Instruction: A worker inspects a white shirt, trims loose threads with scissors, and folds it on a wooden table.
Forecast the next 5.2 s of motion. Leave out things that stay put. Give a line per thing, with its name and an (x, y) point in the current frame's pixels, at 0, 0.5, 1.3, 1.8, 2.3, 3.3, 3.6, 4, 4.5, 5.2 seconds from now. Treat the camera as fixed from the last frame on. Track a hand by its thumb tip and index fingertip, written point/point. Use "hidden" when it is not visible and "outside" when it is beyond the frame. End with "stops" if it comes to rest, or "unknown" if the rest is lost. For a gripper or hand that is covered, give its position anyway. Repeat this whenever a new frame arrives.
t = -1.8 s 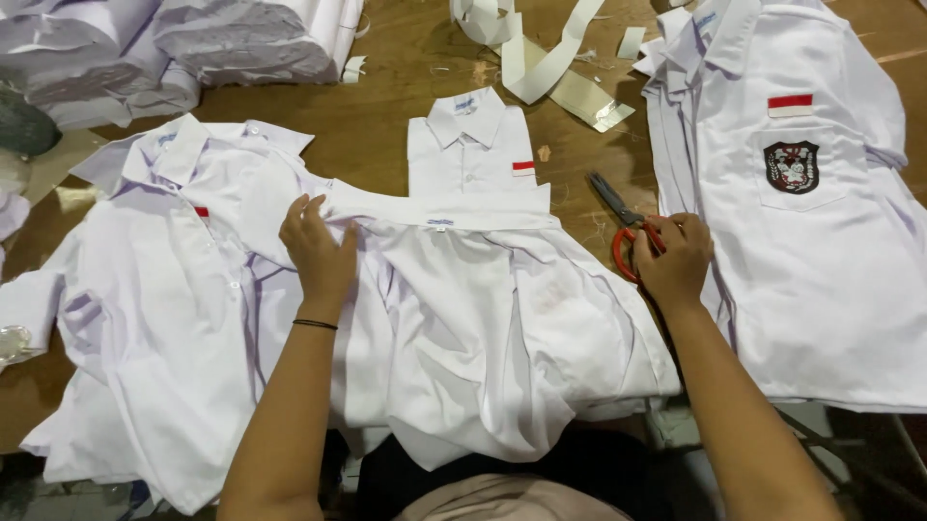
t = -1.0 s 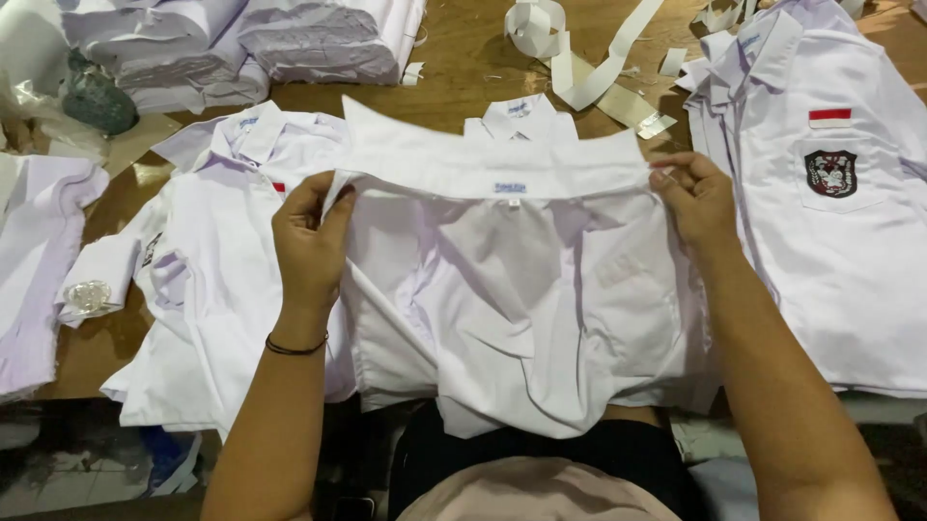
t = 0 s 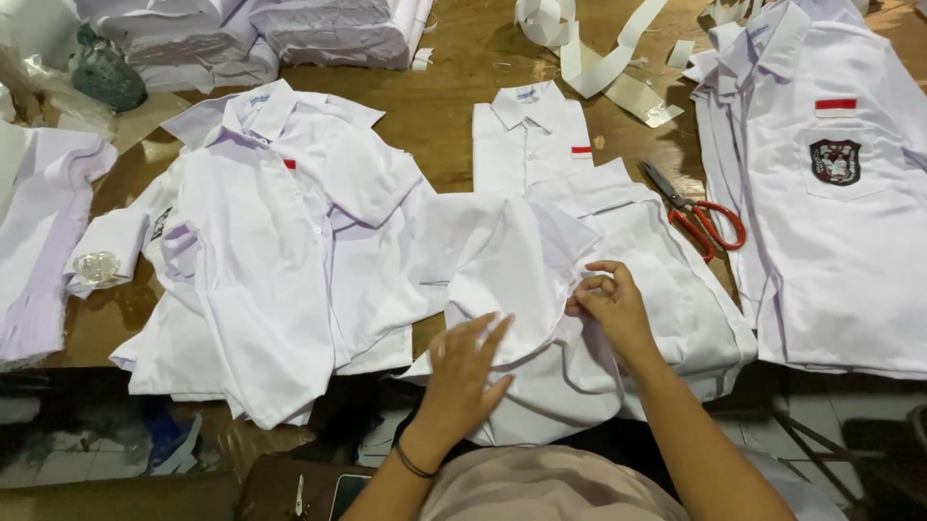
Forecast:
white short-sleeved shirt: (572, 311) (567, 302) (598, 310) (581, 306) (578, 308) (535, 221) (536, 288) (528, 264) (559, 141) (499, 214)
left hand: (511, 383)/(505, 321) (485, 450)/(486, 440) (548, 228)/(541, 206) (470, 223)/(462, 229) (502, 256)/(479, 229) (360, 46)/(363, 46) (398, 187)/(364, 190) (379, 185)/(383, 184) (328, 92)/(345, 91) (365, 282)/(371, 281)
right hand: (580, 293)/(588, 272) (559, 282)/(559, 267) (563, 374)/(553, 345) (600, 337)/(591, 327) (573, 355)/(569, 344) (704, 296)/(703, 304) (703, 301)/(728, 286) (677, 317)/(680, 289) (824, 103)/(827, 68) (661, 230)/(675, 230)

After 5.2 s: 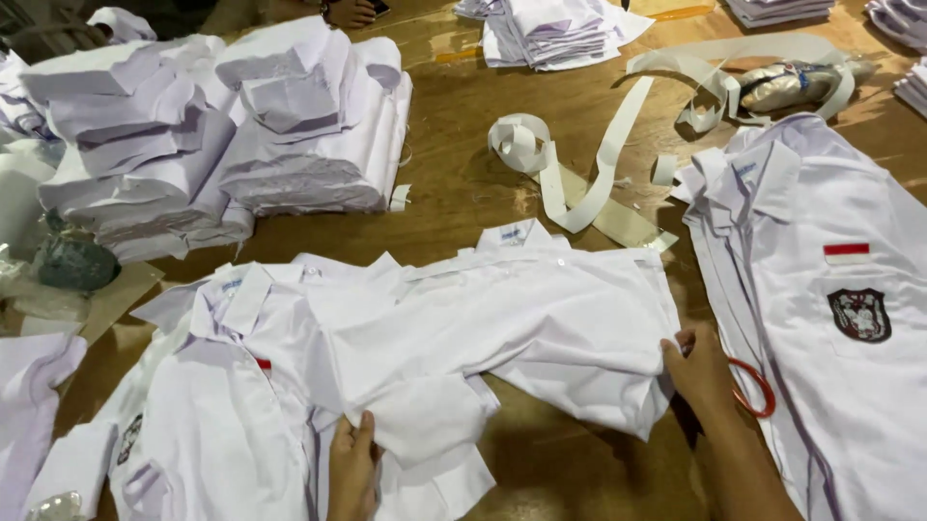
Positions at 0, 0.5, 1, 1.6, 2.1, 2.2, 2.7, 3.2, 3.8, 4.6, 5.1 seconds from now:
white short-sleeved shirt: (500, 326) (496, 303) (500, 331) (508, 343) (511, 326) (512, 325) (510, 327) (514, 339) (514, 339) (517, 348) (517, 348)
left hand: (366, 407)/(372, 403) (355, 398)/(344, 379) (329, 473)/(328, 460) (343, 394)/(322, 376) (361, 330)/(340, 323) (359, 333)/(340, 326) (367, 372)/(354, 369) (358, 392)/(350, 387) (373, 317)/(364, 314) (393, 406)/(387, 383) (378, 422)/(352, 384)
right hand: (666, 335)/(680, 333) (707, 333)/(724, 308) (690, 427)/(685, 396) (668, 342)/(671, 349) (683, 301)/(679, 308) (700, 280)/(693, 288) (704, 344)/(724, 331) (712, 400)/(723, 392) (697, 403)/(710, 403) (710, 378)/(721, 388) (688, 368)/(700, 371)

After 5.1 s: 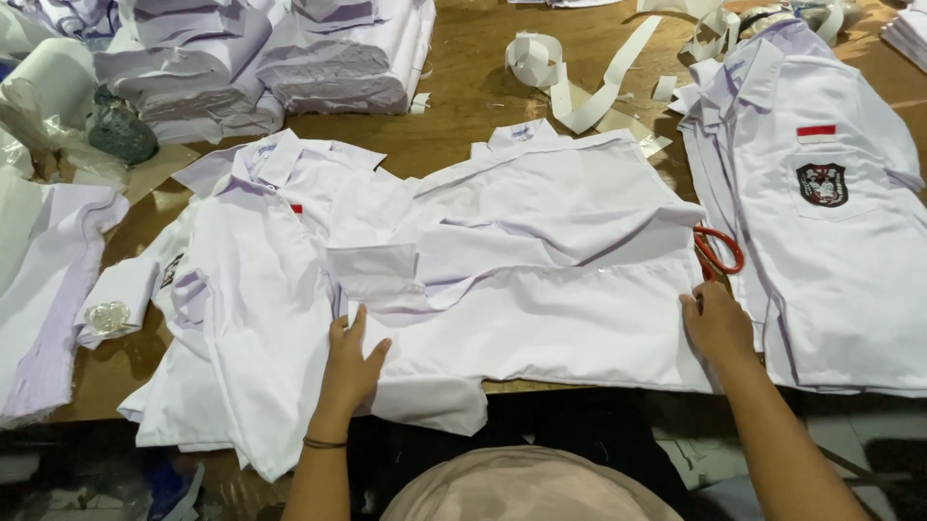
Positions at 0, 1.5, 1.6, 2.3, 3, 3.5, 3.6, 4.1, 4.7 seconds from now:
left hand: (386, 341)/(360, 308) (526, 324)/(518, 295) (517, 324)/(506, 294) (522, 350)/(512, 316) (514, 397)/(537, 378) (449, 321)/(455, 304) (408, 286)/(400, 261) (379, 279)/(358, 274) (384, 258)/(379, 231)
right hand: (686, 295)/(697, 300) (540, 324)/(552, 295) (554, 323)/(571, 294) (577, 341)/(587, 311) (650, 396)/(608, 376) (696, 328)/(692, 318) (704, 302)/(705, 297) (689, 271)/(697, 260) (669, 255)/(677, 231)

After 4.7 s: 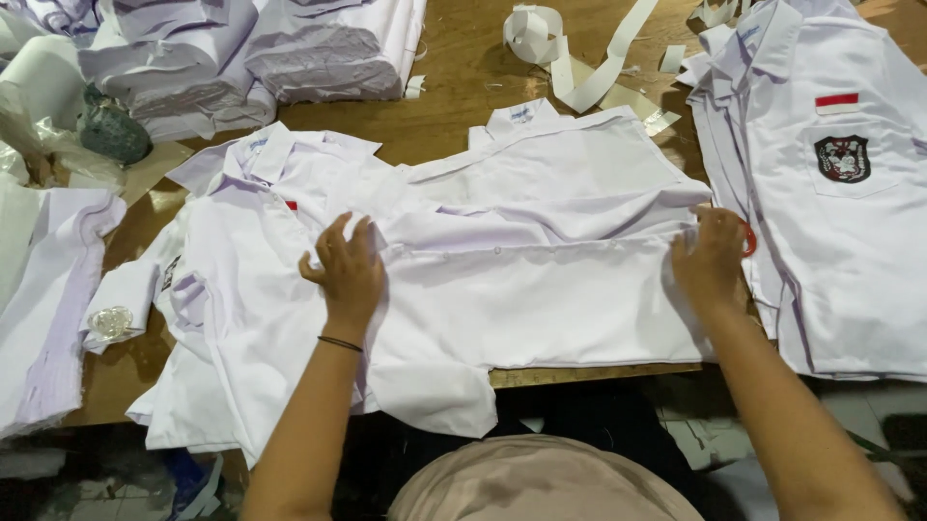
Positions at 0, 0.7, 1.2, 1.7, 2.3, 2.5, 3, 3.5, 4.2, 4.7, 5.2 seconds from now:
left hand: (379, 255)/(372, 228) (472, 309)/(453, 278) (457, 311)/(438, 286) (505, 306)/(498, 277) (427, 312)/(417, 284) (474, 311)/(466, 288) (490, 316)/(480, 285) (426, 315)/(409, 290) (490, 319)/(472, 286) (417, 316)/(398, 294) (501, 322)/(487, 290)
right hand: (676, 241)/(683, 216) (609, 292)/(630, 261) (590, 302)/(604, 272) (543, 311)/(555, 276) (651, 302)/(671, 274) (578, 314)/(593, 282) (566, 310)/(581, 276) (627, 302)/(642, 276) (559, 312)/(570, 277) (645, 298)/(663, 273) (536, 348)/(544, 306)

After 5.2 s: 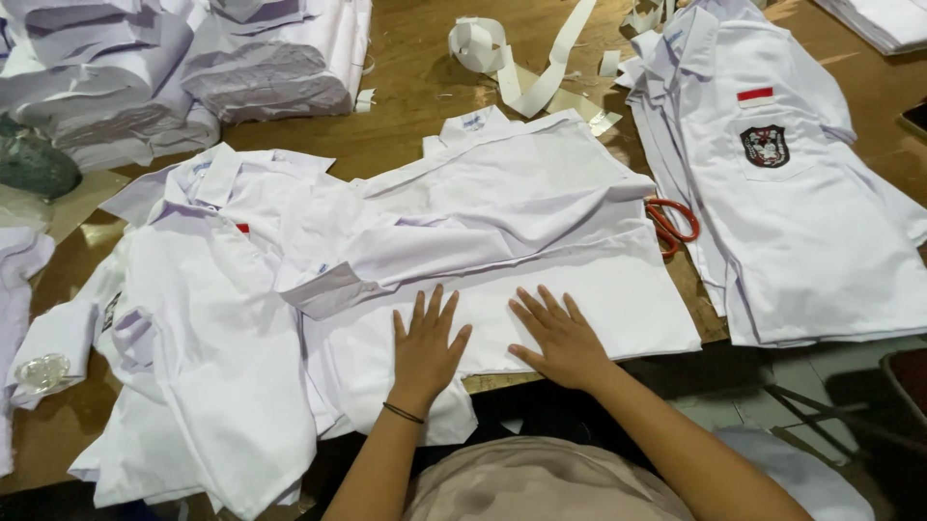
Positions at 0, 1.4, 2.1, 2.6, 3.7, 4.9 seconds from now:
left hand: (471, 325)/(455, 295) (460, 323)/(446, 294) (460, 321)/(446, 294) (412, 320)/(392, 295) (423, 319)/(408, 292) (392, 323)/(372, 297)
right hand: (508, 347)/(512, 305) (583, 298)/(596, 267) (463, 331)/(463, 297) (583, 292)/(596, 260) (542, 293)/(559, 261) (563, 293)/(579, 262)

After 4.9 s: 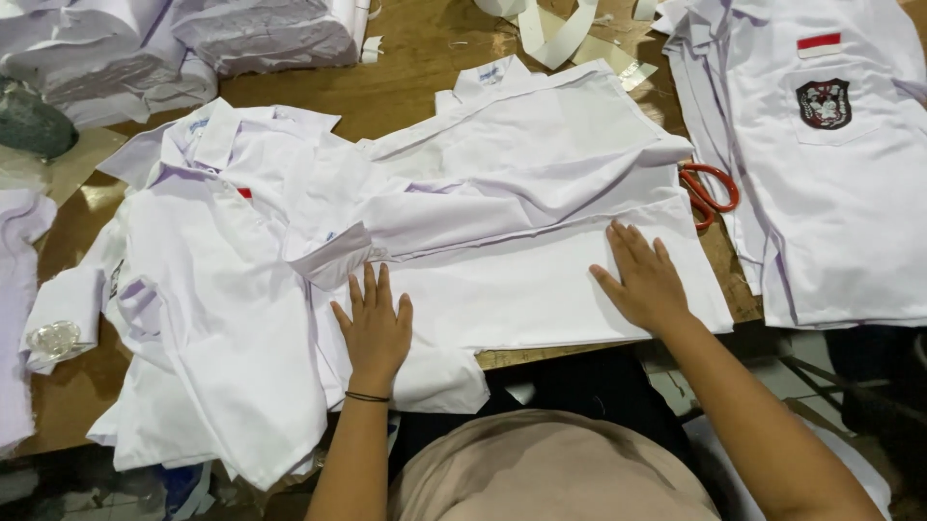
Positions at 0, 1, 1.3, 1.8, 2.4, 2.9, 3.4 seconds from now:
left hand: (404, 298)/(383, 269) (405, 298)/(384, 269) (406, 295)/(384, 266) (417, 299)/(396, 272) (471, 309)/(453, 275) (388, 319)/(372, 292) (351, 363)/(362, 329)
right hand: (587, 268)/(606, 235) (580, 260)/(602, 226) (589, 272)/(611, 235) (617, 265)/(631, 231) (570, 286)/(582, 250) (635, 305)/(638, 265) (681, 337)/(665, 325)

